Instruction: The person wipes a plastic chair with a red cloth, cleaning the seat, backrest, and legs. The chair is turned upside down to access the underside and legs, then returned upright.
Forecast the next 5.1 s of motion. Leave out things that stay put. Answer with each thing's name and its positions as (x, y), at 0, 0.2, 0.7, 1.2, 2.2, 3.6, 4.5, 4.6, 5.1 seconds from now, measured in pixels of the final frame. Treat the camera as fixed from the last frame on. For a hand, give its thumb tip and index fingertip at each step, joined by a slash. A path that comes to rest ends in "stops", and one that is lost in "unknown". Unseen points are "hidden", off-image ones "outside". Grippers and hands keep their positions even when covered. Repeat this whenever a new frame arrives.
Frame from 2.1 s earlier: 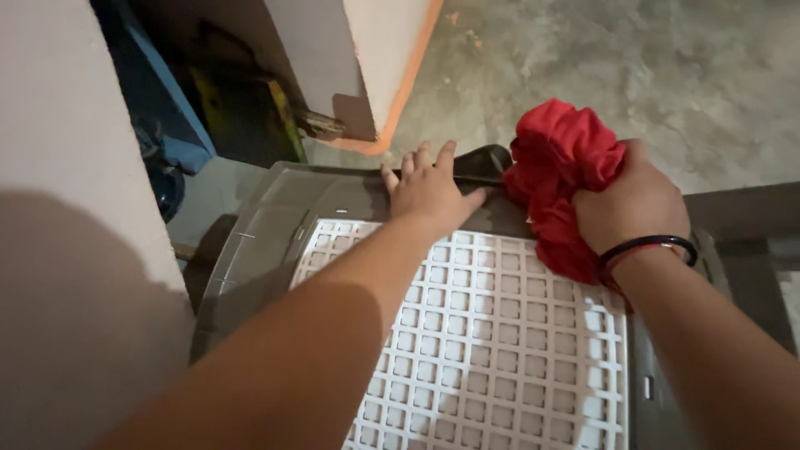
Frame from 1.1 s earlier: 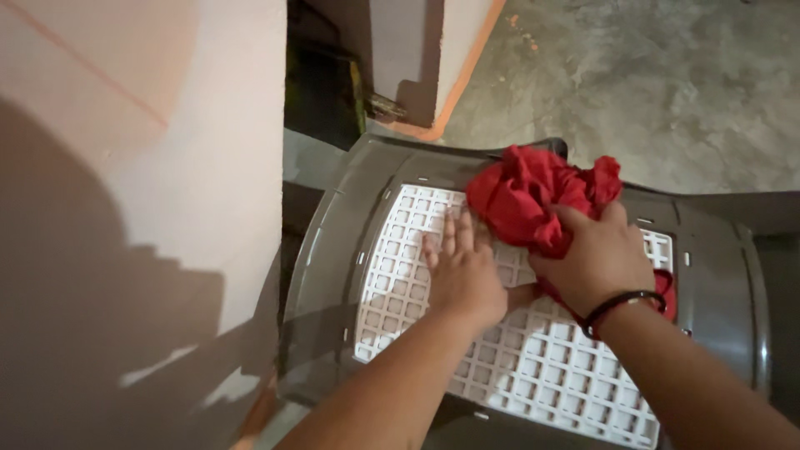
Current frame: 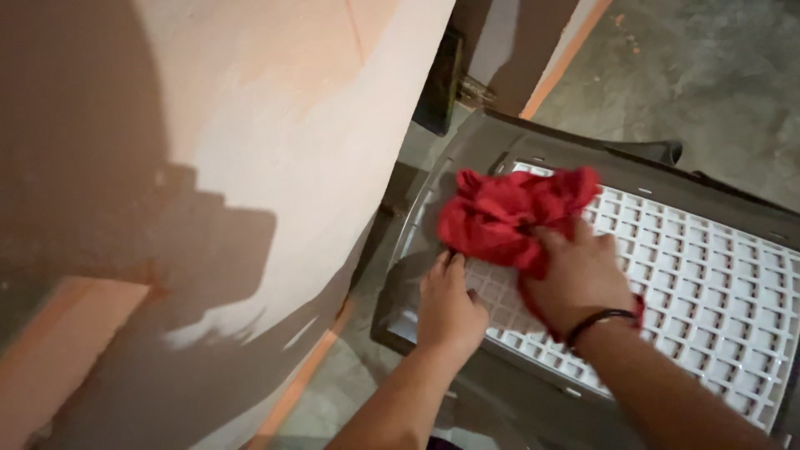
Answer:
red cloth: (519, 225) (581, 228) (440, 270) (475, 332) (679, 417) outside outside outside (795, 246)
left hand: (472, 291)/(458, 252) (459, 290)/(450, 256) (412, 307)/(410, 301) (426, 339)/(436, 352) outside/(651, 440) (757, 385)/(725, 258) (779, 397)/(744, 239) (766, 390)/(720, 252) (777, 405)/(743, 240)
right hand: (526, 278)/(533, 227) (572, 283)/(604, 236) (430, 367)/(421, 297) (504, 405)/(476, 366) outside outside outside outside (792, 277)/outside

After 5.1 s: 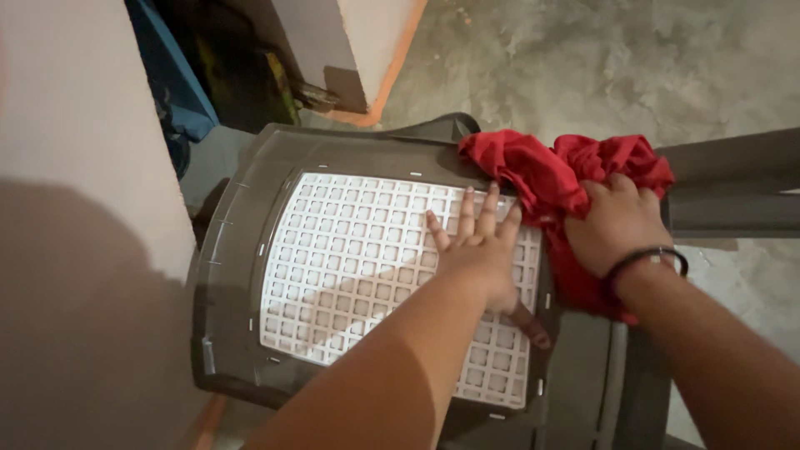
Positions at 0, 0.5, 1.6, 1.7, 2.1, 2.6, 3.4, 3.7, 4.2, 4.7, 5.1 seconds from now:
red cloth: (569, 188) (575, 202) (577, 192) (577, 213) (605, 269) (612, 197) (628, 273) (627, 207) (633, 328) (630, 254) (622, 222)
left hand: (543, 349)/(511, 197) (538, 338)/(509, 203) (541, 339)/(516, 195) (536, 331)/(509, 208) (540, 339)/(509, 202) (593, 346)/(576, 215) (573, 371)/(588, 273) (578, 360)/(607, 233) (581, 393)/(590, 242) (577, 383)/(598, 244) (586, 397)/(603, 237)
right hand: (569, 217)/(582, 178) (568, 260)/(590, 214) (572, 234)/(596, 200) (570, 268)/(601, 227) (599, 318)/(650, 290) (602, 212)/(641, 210) (642, 336)/(686, 279) (645, 225)/(685, 200) (631, 387)/(675, 368) (641, 302)/(678, 263) (642, 240)/(671, 222)

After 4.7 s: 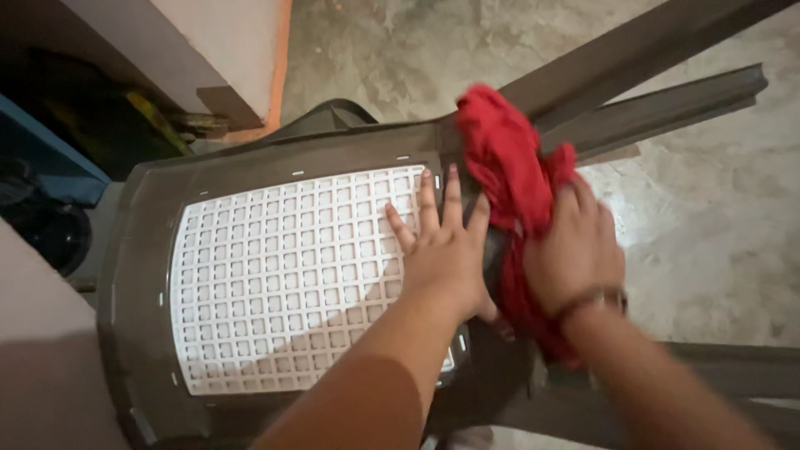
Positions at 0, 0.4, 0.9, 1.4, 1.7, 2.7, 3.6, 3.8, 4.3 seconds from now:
red cloth: (515, 194) (502, 166) (532, 243) (513, 179) (513, 191) (597, 442) outside outside outside
left hand: (496, 330)/(481, 193) (504, 341)/(483, 185) (499, 331)/(481, 192) (503, 341)/(480, 185) (490, 327)/(478, 194) (594, 441)/(615, 390) outside outside outside
right hand: (536, 235)/(557, 189) (522, 178)/(543, 153) (548, 291)/(576, 261) (522, 203)/(558, 168) (534, 240)/(561, 215) outside outside outside outside

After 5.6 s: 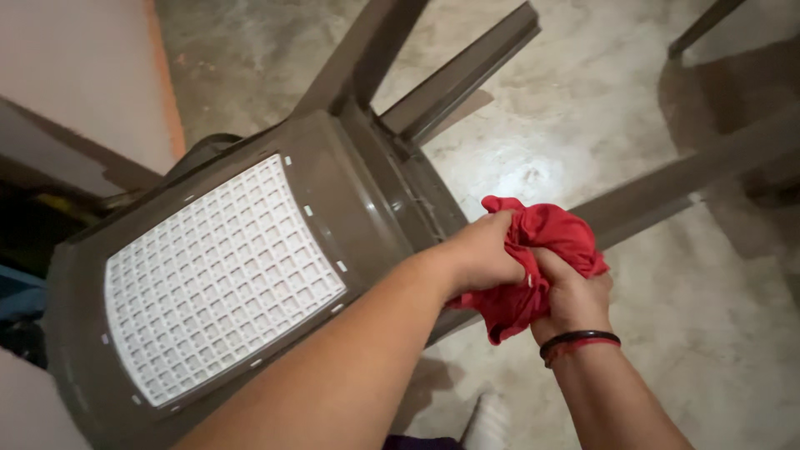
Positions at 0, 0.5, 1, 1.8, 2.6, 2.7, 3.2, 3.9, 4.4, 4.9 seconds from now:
red cloth: (535, 256) (719, 213) (743, 188) outside (470, 158) (440, 177) (347, 234) hidden hidden hidden
left hand: (522, 277)/(522, 237) (687, 219)/(691, 145) (674, 209)/(678, 150) outside (444, 102)/(484, 90) (415, 164)/(443, 136) (319, 218)/(338, 152) unknown
right hand: (533, 246)/(543, 225) (722, 194)/(750, 162) (751, 152)/(739, 133) outside (414, 150)/(531, 81) (378, 183)/(487, 113) (316, 242)/(391, 149) unknown

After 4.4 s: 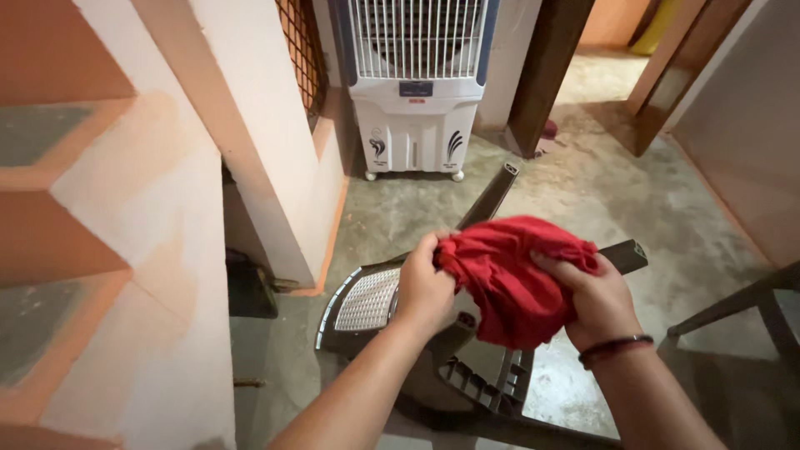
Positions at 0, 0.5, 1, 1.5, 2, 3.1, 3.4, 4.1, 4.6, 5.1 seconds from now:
red cloth: (515, 278) (486, 237) (432, 224) (460, 202) (498, 181) (492, 222) (487, 230) (470, 249) (465, 258) (467, 265)
left hand: (458, 257)/(456, 236) (435, 206)/(440, 182) (388, 184)/(380, 180) (414, 170)/(421, 182) (469, 171)/(462, 171) (488, 226)/(485, 198) (483, 234)/(486, 208) (463, 254)/(473, 241) (458, 263)/(459, 241) (450, 270)/(449, 260)
right hand: (545, 255)/(544, 238) (527, 209)/(526, 206) (471, 218)/(481, 218) (488, 195)/(498, 190) (519, 183)/(532, 169) (489, 215)/(492, 203) (488, 226)/(488, 216) (474, 253)/(473, 247) (463, 261)/(467, 250) (474, 273)/(478, 266)

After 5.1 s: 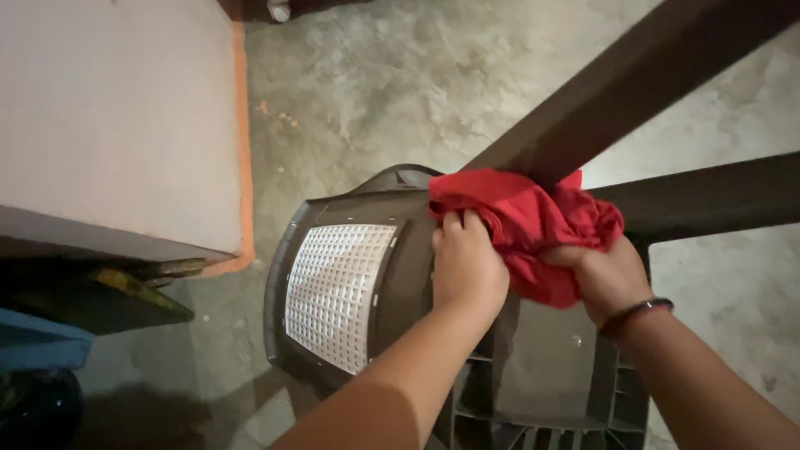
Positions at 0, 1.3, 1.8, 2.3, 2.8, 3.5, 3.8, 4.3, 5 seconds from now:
red cloth: (528, 228) (591, 291) (577, 305) (582, 290) (574, 337) (575, 285) (591, 334) (561, 342) (583, 325)
left hand: (486, 249)/(478, 220) (536, 320)/(536, 256) (550, 305)/(546, 253) (551, 310)/(541, 257) (553, 306)/(540, 255) (554, 308)/(544, 257) (554, 309)/(545, 258) (555, 307)/(548, 257) (556, 316)/(545, 262)
right hand: (550, 252)/(552, 221) (570, 345)/(588, 318) (523, 352)/(538, 308) (557, 318)/(574, 291) (535, 375)/(567, 353) (553, 307)/(575, 279) (571, 374)/(600, 353) (517, 389)/(536, 344) (567, 347)/(587, 330)

